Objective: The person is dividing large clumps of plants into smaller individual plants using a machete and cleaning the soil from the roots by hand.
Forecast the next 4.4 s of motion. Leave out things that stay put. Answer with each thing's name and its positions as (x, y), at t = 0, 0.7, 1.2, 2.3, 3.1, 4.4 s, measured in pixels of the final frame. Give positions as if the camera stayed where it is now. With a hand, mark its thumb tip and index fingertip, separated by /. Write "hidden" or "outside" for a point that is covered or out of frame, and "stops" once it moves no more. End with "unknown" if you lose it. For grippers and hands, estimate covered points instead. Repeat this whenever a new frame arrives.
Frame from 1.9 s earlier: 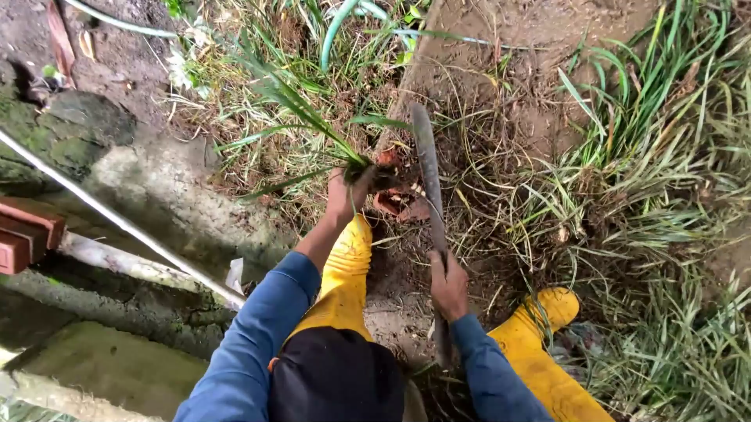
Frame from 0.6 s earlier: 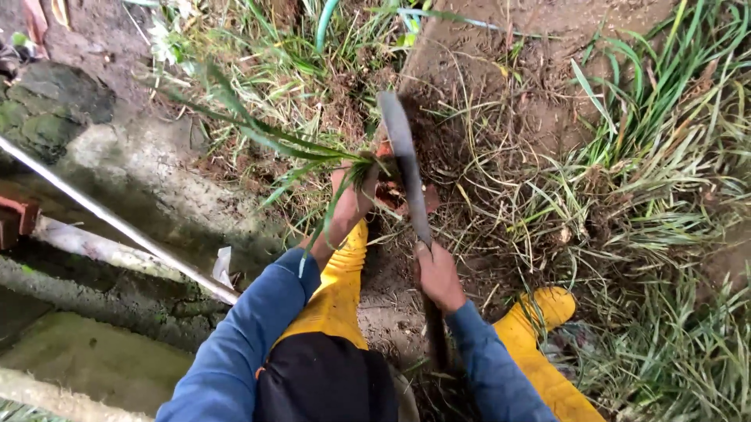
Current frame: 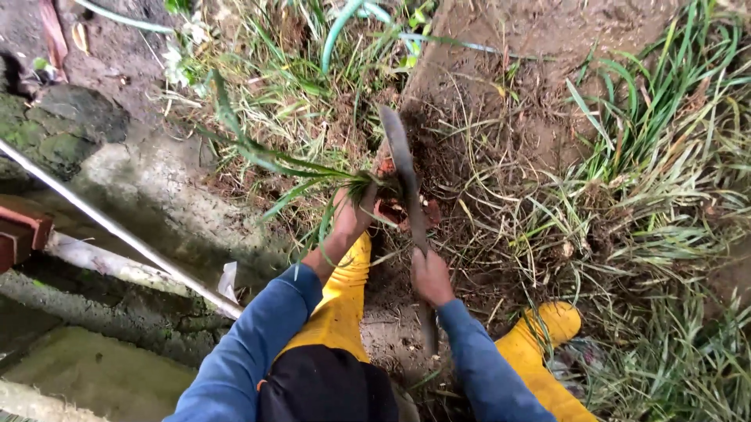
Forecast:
machete: (417, 223) (421, 227) (418, 227) (421, 228) (442, 199) (414, 251)
green long-leaved plant clump: (329, 175) (325, 175) (341, 158) (319, 183) (325, 180) (385, 177)
left hand: (376, 183)/(379, 188) (379, 183)/(378, 184) (388, 182)/(379, 176) (385, 173)/(385, 196) (380, 174)/(388, 190) (464, 259)/(453, 221)
right hand: (418, 248)/(410, 267) (427, 252)/(416, 269) (423, 248)/(418, 272) (421, 257)/(420, 266) (436, 247)/(426, 273) (455, 297)/(475, 230)

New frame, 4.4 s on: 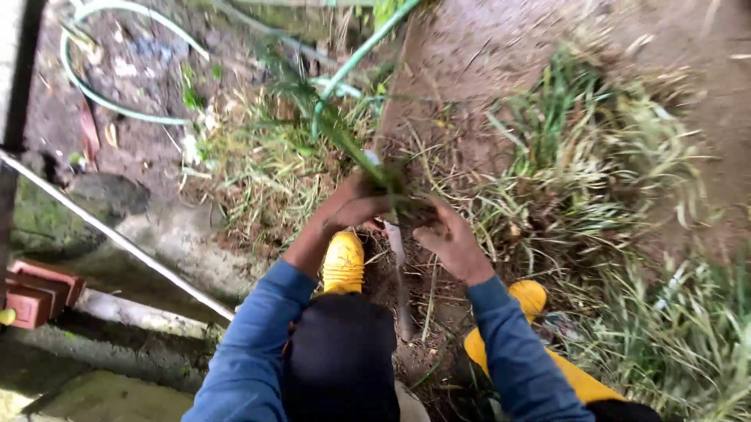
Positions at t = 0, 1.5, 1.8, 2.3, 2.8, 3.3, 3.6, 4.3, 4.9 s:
green long-leaved plant clump: (358, 155) (571, 168) (587, 175) (588, 187) (608, 184) (584, 175) (610, 192) (603, 186) (616, 209)
left hand: (410, 193)/(406, 184) (506, 219)/(512, 187) (505, 223)/(507, 192) (498, 224)/(517, 195) (541, 219)/(533, 180) (523, 217)/(524, 183) (524, 220)/(532, 186) (518, 222)/(538, 182) (514, 231)/(543, 184)
right hand: (413, 227)/(423, 192) (629, 217)/(609, 225) (612, 211)/(611, 211) (620, 211)/(612, 202) (660, 213)/(661, 209) (583, 211)/(589, 192) (580, 212)/(583, 208) (614, 215)/(591, 215) (566, 209)/(565, 202)

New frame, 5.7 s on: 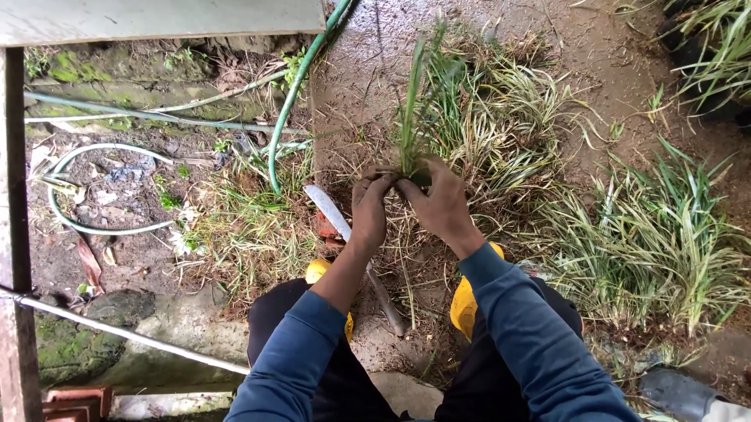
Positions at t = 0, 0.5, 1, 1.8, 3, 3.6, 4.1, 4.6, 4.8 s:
green long-leaved plant clump: (407, 147) (501, 191) outside (695, 260) stops
pale striped plant clump: hidden hidden hidden hidden (522, 151) (514, 153) (452, 154) (464, 156) (487, 153)
left hand: (389, 173)/(387, 167) (346, 158)/(338, 166) (338, 144)/(340, 160) (402, 179)/(397, 168) (422, 205)/(420, 194) (456, 177)/(456, 168) (434, 180)/(431, 169) (426, 171)/(428, 180) (416, 161)/(421, 177)
right hand: (400, 179)/(404, 166) (471, 228)/(465, 209) outside (586, 223)/(586, 220) (513, 181)/(521, 180) (511, 179)/(511, 174) (446, 190)/(451, 179) (453, 162)/(453, 167) (480, 151)/(474, 156)

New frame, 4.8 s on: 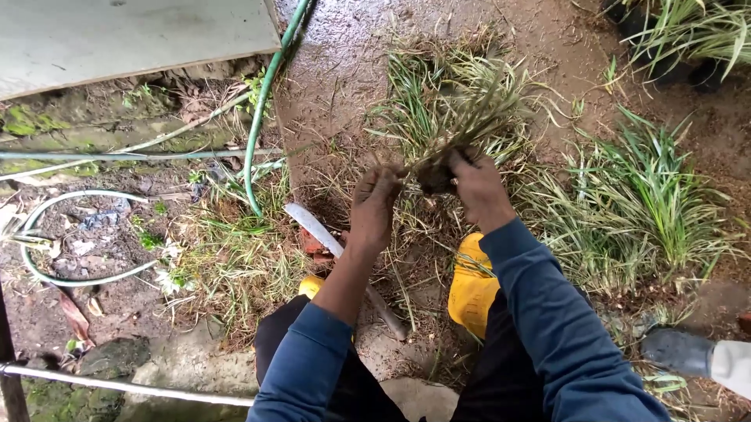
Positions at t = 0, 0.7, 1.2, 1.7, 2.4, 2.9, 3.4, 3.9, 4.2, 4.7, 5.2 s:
machete: (352, 267) (352, 267) (352, 267) (352, 267) (352, 267) (352, 267) (353, 259) (355, 228) (346, 248) (342, 238) (350, 242)
pale striped plant clump: (452, 147) (424, 152) (385, 157) (399, 165) (327, 182) (267, 224) (276, 250) (289, 252) (297, 248) (289, 255) (283, 253)
left hand: (384, 165)/(391, 179) (412, 193)/(393, 165) (380, 179)/(379, 176) (392, 191)/(390, 189) (368, 205)/(337, 181) (289, 224)/(285, 223) (298, 242)/(291, 243) (286, 254)/(288, 248) (302, 245)/(297, 240) (304, 253)/(294, 246) (301, 246)/(297, 242)
right hand: (446, 146)/(441, 151) (405, 166)/(407, 172) (442, 162)/(434, 143) (423, 161)/(424, 149) (344, 199)/(347, 190) (334, 241)/(337, 218) (350, 264)/(359, 269) (364, 245)/(368, 249) (353, 256)/(361, 258) (354, 256)/(356, 254) (357, 248)/(362, 258)

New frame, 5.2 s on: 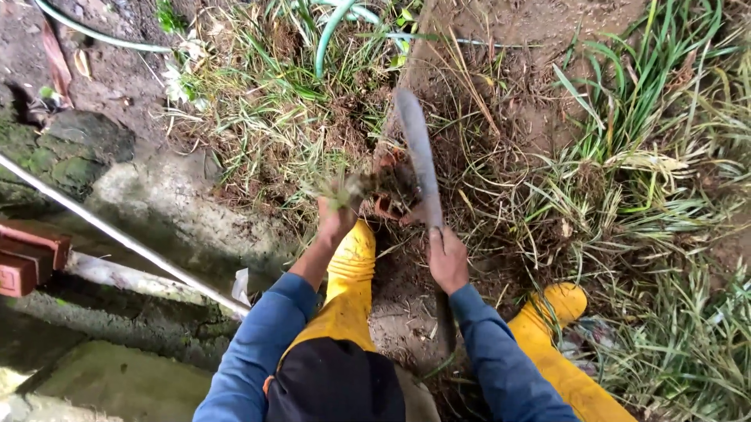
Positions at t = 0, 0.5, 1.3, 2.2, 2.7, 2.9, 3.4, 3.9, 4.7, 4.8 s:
machete: (433, 217) (417, 206) (421, 214) (420, 221) (420, 221) (424, 220) (433, 212) (419, 211) (422, 207) (426, 213)
pale striped plant clump: (350, 188) (371, 212) (370, 218) (378, 207) (386, 208) (374, 216) (377, 228) stops
left hand: (377, 193)/(373, 182) (386, 211)/(385, 202) (385, 211)/(386, 205) (386, 206)/(380, 177) (381, 199)/(383, 194) (383, 206)/(381, 198) (384, 218)/(391, 213) (381, 208)/(388, 203) (390, 205)/(395, 195) (388, 207)/(393, 197)
right hand: (438, 231)/(434, 241) (428, 231)/(432, 228) (425, 234)/(430, 234) (421, 243)/(430, 236) (422, 242)/(433, 233) (426, 238)/(439, 232) (436, 235)/(432, 239) (427, 234)/(435, 224) (437, 230)/(441, 221) (433, 232)/(439, 219)

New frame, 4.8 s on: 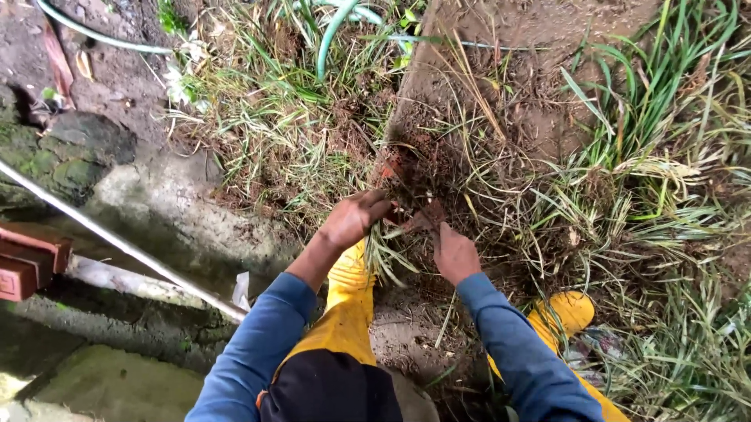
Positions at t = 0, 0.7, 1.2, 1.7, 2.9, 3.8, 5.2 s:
machete: (429, 218) (427, 223) (437, 209) (431, 208) (436, 200) (415, 214) (423, 212)
pale striped plant clump: (380, 230) (379, 235) (377, 228) (377, 226) (378, 227) (375, 222) (367, 221)
left hand: (391, 213)/(397, 203) (382, 214)/(393, 209) (384, 214)/(389, 209) (383, 210)/(390, 209) (382, 209)/(392, 209) (359, 201)/(368, 178) (376, 215)/(382, 200)
right hand: (437, 238)/(444, 225) (431, 239)/(430, 243) (444, 242)/(445, 240) (442, 235)/(444, 237) (444, 228)/(443, 236) (408, 233)/(418, 227) (431, 239)/(430, 244)

